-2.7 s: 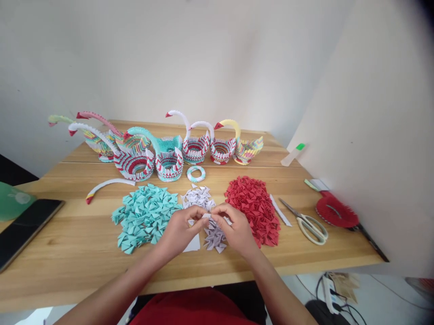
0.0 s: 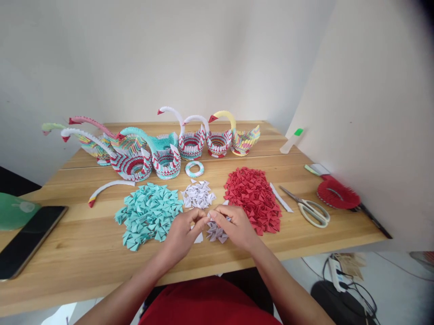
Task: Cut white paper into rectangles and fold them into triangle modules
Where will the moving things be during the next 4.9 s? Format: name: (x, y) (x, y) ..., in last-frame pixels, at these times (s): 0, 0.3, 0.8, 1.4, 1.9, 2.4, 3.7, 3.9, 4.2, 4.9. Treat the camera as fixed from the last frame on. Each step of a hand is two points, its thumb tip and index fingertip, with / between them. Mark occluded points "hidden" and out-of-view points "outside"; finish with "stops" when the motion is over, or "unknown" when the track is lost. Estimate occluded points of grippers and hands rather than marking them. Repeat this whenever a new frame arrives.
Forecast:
small white paper piece: (208, 215) (212, 213) (211, 213) (206, 209) (207, 207) (213, 214) (215, 215) (214, 215) (215, 209) (200, 194)
left hand: (208, 217)/(205, 226) (207, 213)/(203, 226) (209, 216)/(208, 225) (206, 208)/(206, 217) (210, 214)/(212, 213) (208, 220)/(217, 219) (213, 218)/(215, 225) (213, 215)/(211, 224) (216, 210)/(219, 207) (200, 192)/(202, 192)
right hand: (211, 212)/(222, 227) (213, 214)/(211, 219) (215, 212)/(212, 218) (214, 215)/(204, 205) (217, 218)/(208, 200) (217, 217)/(212, 217) (219, 216)/(219, 220) (217, 214)/(219, 222) (217, 207)/(218, 220) (319, 216)/(307, 204)

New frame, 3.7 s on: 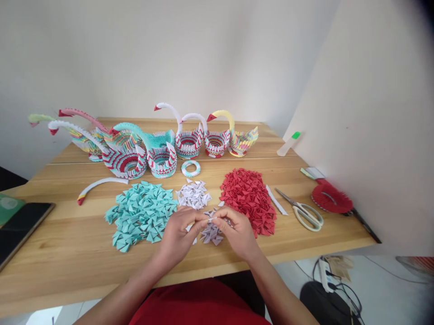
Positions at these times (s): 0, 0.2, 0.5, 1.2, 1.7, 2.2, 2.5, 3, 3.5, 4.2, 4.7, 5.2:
scissors with cream handles: (302, 211) (302, 211) (302, 211) (299, 210) (295, 210) (228, 240) stops
small white paper piece: (210, 217) (208, 217) (210, 210) (195, 195) (194, 196) (197, 203) stops
left hand: (208, 220)/(209, 227) (208, 217)/(205, 226) (211, 212)/(215, 209) (195, 192)/(197, 193) (193, 192)/(196, 195) (197, 198)/(202, 200) (198, 198)/(203, 201) (202, 201)/(206, 203) (196, 196)/(200, 200) stops
right hand: (213, 218)/(213, 223) (212, 216)/(213, 224) (212, 209)/(213, 222) (313, 220)/(302, 208) (294, 218)/(292, 205) (230, 243)/(222, 230) (228, 242)/(222, 230) (230, 239)/(223, 224) (229, 239)/(223, 230) (229, 239)/(223, 230) (229, 238)/(222, 229) (231, 239)/(223, 227)

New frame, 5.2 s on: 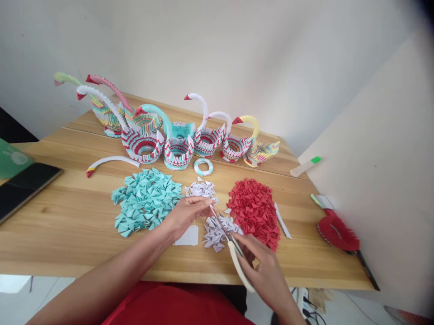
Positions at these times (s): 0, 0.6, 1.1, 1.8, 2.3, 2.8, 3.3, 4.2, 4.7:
scissors with cream handles: (234, 249) (255, 235) (280, 238) (235, 248) (234, 247) (246, 248) (306, 234) (308, 240) (308, 240)
small white paper piece: (211, 207) (206, 197) (208, 199) (209, 203) (211, 207) (206, 196) (208, 195) (215, 225) (210, 220)
left hand: (213, 201)/(216, 205) (207, 193)/(209, 195) (208, 195)/(209, 197) (210, 198)/(212, 202) (213, 201)/(213, 207) (207, 194)/(208, 198) (208, 196)/(211, 195) (209, 226)/(214, 229) (204, 215)/(206, 222)
right hand: (236, 251)/(229, 236) (256, 240)/(251, 223) (282, 242)/(276, 228) (239, 251)/(231, 234) (235, 248)/(229, 235) (245, 244)/(238, 230) (304, 233)/(307, 232) (223, 227)/(217, 224) (218, 221)/(213, 221)

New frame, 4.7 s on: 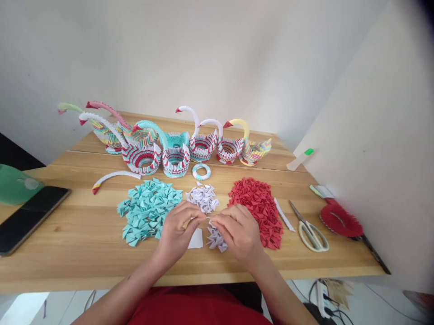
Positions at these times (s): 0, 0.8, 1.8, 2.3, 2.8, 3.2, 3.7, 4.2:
small white paper piece: hidden hidden hidden hidden hidden (188, 239) (189, 237) (203, 215)
left hand: (203, 216)/(205, 222) (199, 209)/(204, 212) (207, 210)/(204, 218) (201, 204)/(200, 209) (190, 198)/(194, 197) (190, 199)/(194, 198) (194, 202)/(198, 202) (202, 212)/(201, 217)
right hand: (216, 220)/(212, 220) (217, 213)/(217, 222) (216, 214)/(214, 222) (222, 213)/(215, 214) (210, 319)/(204, 305) (193, 247)/(191, 234) (194, 242)/(196, 248) (215, 210)/(212, 206)

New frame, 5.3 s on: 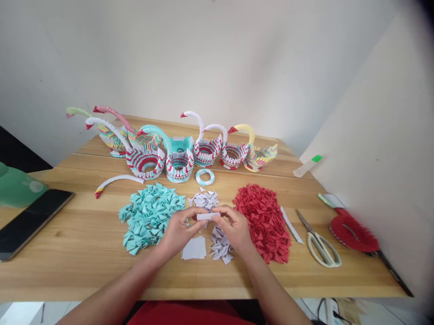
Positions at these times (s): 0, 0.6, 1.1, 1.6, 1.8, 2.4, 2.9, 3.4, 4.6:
small white paper piece: (208, 217) (209, 216) (209, 217) (205, 219) (205, 219) (207, 217) (211, 216) (207, 212) (209, 228)
left hand: (207, 221)/(208, 216) (207, 218)/(210, 220) (207, 218)/(210, 220) (209, 222)/(208, 226) (209, 221)/(207, 229) (209, 220)/(208, 226) (209, 220)/(207, 225) (205, 211)/(204, 218) (210, 221)/(203, 229)
right hand: (214, 216)/(212, 211) (214, 215)/(212, 214) (214, 215)/(214, 217) (215, 217)/(214, 220) (214, 217)/(213, 220) (217, 215)/(215, 217) (213, 217)/(217, 223) (214, 216)/(217, 224) (215, 218)/(210, 222)

